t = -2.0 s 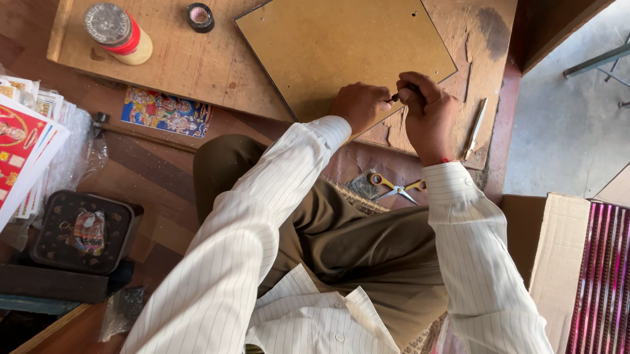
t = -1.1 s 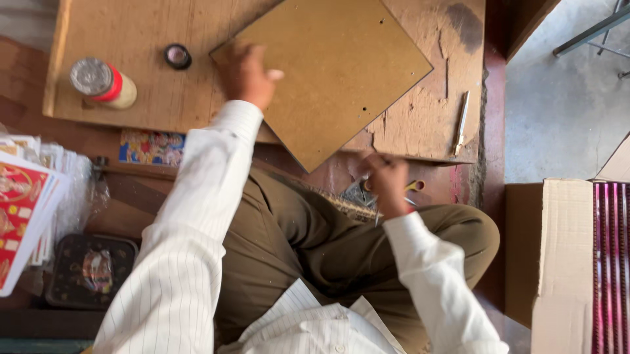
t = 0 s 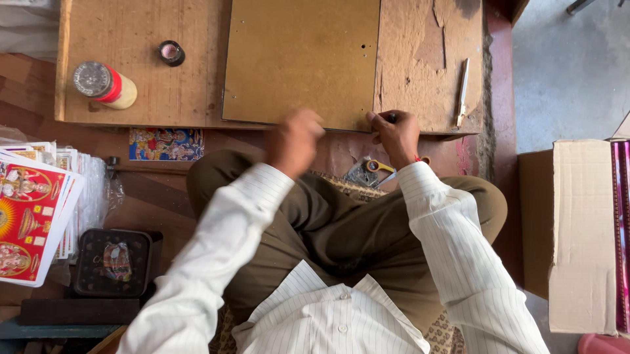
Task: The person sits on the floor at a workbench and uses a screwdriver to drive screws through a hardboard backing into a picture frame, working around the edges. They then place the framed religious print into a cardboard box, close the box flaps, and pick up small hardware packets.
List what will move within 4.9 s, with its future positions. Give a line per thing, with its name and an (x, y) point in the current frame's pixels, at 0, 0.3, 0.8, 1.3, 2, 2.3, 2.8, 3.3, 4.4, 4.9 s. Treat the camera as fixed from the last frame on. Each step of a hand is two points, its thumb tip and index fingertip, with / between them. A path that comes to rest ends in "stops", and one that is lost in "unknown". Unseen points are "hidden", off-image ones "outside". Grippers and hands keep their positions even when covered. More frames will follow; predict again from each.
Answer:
black-handled screwdriver: (390, 118) (439, 120) hidden hidden (392, 133) (400, 128) (378, 145) (386, 140) (400, 107) (417, 98)
yellow-handled scissors: (390, 170) (390, 170) (418, 163) (415, 157) (410, 150) stops
left hand: (310, 131)/(315, 123) (370, 168)/(372, 170) (361, 172)/(362, 171) (355, 172)/(358, 169) (357, 165)/(364, 157) (358, 164)/(358, 161) (348, 129)/(354, 133) (355, 130)/(359, 133) (365, 101)/(360, 103) (358, 104)/(357, 106)
right hand: (373, 113)/(375, 118) (422, 109)/(420, 111) (377, 159)/(379, 154) (398, 154)/(400, 149) (380, 131)/(386, 130) (387, 123)/(388, 124) (366, 145)/(364, 135) (373, 137)/(371, 132) (381, 107)/(380, 104) (417, 90)/(436, 66)

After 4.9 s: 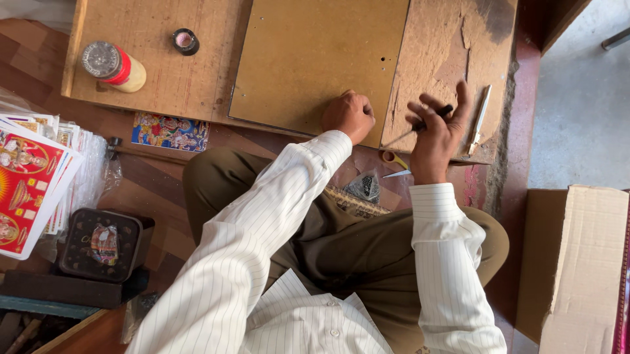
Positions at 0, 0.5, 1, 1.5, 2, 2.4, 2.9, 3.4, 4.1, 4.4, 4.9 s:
black-handled screwdriver: (429, 119) (411, 117) (419, 111) (408, 113) (407, 112) (405, 111) (399, 106) (399, 107) (402, 107) (406, 111) (412, 111)
left hand: (368, 117)/(367, 119) (371, 118)/(366, 120) (372, 117)/(368, 118) (372, 116)/(370, 118) (373, 116)/(370, 118) (371, 115)/(370, 116) (378, 117)/(387, 113) (382, 115)/(381, 114) (373, 117)/(391, 112) (372, 119)/(395, 114) (384, 115)/(395, 113)
right hand: (430, 111)/(453, 89) (409, 117)/(424, 85) (418, 115)/(439, 83) (404, 111)/(427, 85) (399, 112)/(422, 85) (396, 112)/(416, 87) (391, 108)/(407, 82) (397, 108)/(404, 87) (399, 112)/(409, 90) (394, 106)/(410, 109) (401, 104)/(419, 107)

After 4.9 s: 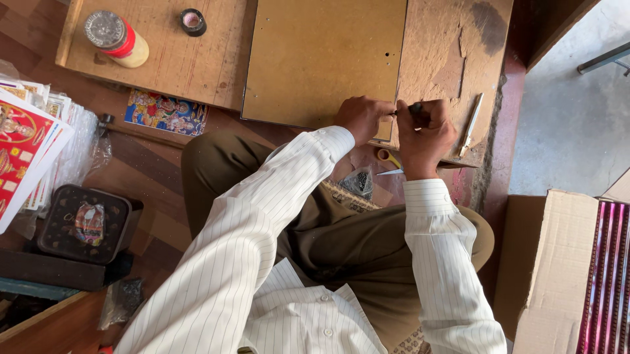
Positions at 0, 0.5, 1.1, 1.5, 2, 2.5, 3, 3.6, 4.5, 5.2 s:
picture frame with hardboard backing: (326, 51) (326, 52) (325, 54) (324, 50) (316, 47) (312, 51) (312, 50) (319, 49) (324, 42) (325, 45)
left hand: (381, 113)/(392, 113) (388, 112)/(392, 112) (396, 118)/(393, 117) (379, 115)/(400, 112) (377, 115)/(383, 117) (379, 111)/(387, 112) (377, 109)/(389, 112) (385, 113)/(392, 111) (373, 110)/(387, 101) (375, 113)/(384, 109)
right hand: (401, 102)/(418, 106) (405, 105)/(411, 93) (409, 107)/(419, 107) (396, 142)/(403, 115) (393, 117)/(392, 109) (402, 112)/(408, 94) (401, 110)/(415, 90) (409, 101)/(422, 88) (416, 113)/(429, 93) (410, 110)/(420, 91)

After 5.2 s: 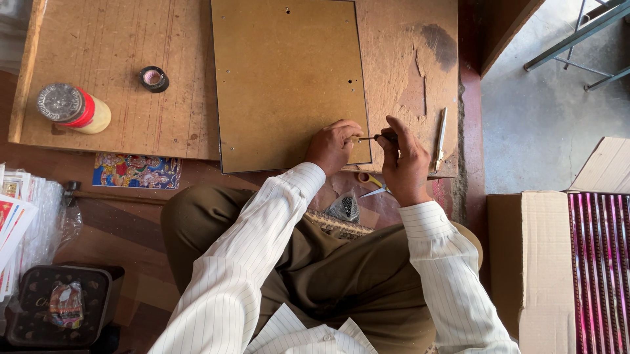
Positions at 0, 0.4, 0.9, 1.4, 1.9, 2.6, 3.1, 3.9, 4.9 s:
black-handled screwdriver: (385, 136) (382, 135) (381, 135) (382, 136) (385, 140) (385, 131) (384, 132) (385, 129) (420, 132)
left hand: (350, 140)/(358, 135) (350, 140)/(358, 135) (351, 141)/(358, 137) (351, 141)/(359, 139) (353, 138)/(358, 139) (365, 140)/(361, 141) (360, 136)/(364, 136) (367, 137)/(363, 136) (349, 190)/(353, 187)
right hand: (383, 137)/(389, 118) (381, 137)/(383, 118) (381, 137)/(385, 117) (382, 137)/(385, 119) (380, 135)/(388, 136) (384, 128)/(385, 127) (382, 129)/(385, 115) (372, 121)/(386, 126) (422, 128)/(430, 119)

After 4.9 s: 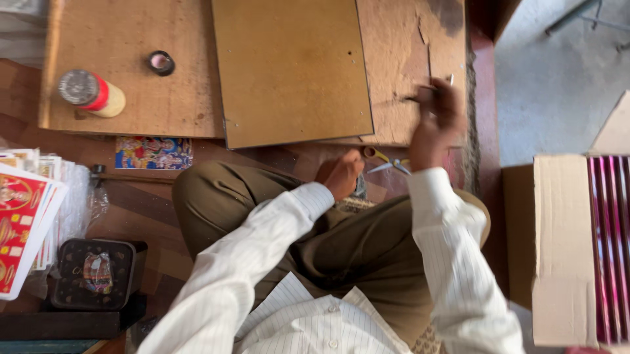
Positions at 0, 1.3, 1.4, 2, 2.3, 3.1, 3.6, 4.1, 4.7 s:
picture frame with hardboard backing: (291, 59) (308, 59) (309, 59) (307, 56) (307, 56) (305, 60) stops
black-handled screwdriver: (421, 96) (413, 116) (420, 117) (359, 161) (353, 161) (351, 132) (386, 125) (398, 145) (396, 123)
left hand: (355, 164)/(359, 161) (367, 175)/(367, 172) (367, 170)/(366, 167) (333, 150)/(343, 161) (334, 148)/(344, 155) (326, 125)/(333, 119) (332, 122)/(335, 120) (333, 124)/(335, 124) (332, 124)/(333, 125)
right hand: (423, 92)/(431, 82) (400, 114)/(400, 113) (406, 111)/(407, 110) (345, 159)/(345, 151) (348, 156)/(345, 146) (347, 131)/(341, 125) (369, 116)/(369, 112) (401, 124)/(395, 118) (383, 117)/(380, 112)

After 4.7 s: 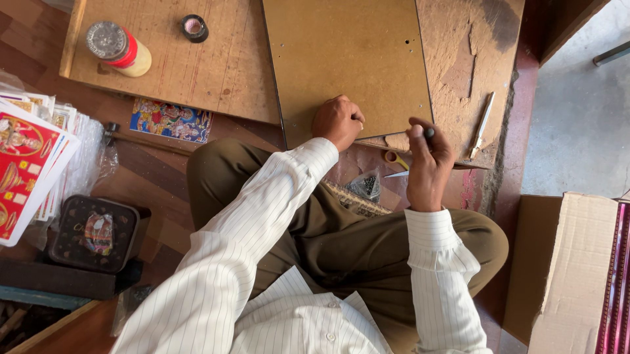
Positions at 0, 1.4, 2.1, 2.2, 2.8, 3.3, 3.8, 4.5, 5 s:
black-handled screwdriver: (428, 135) (392, 132) (387, 122) (387, 122) (385, 122) (400, 125) (392, 124) stops
right hand: (416, 127)/(413, 120) (381, 128)/(380, 124) (371, 123)/(370, 122) (372, 124)/(371, 123) (371, 122)/(369, 119) (379, 121)/(379, 118) (370, 121)/(375, 122) stops

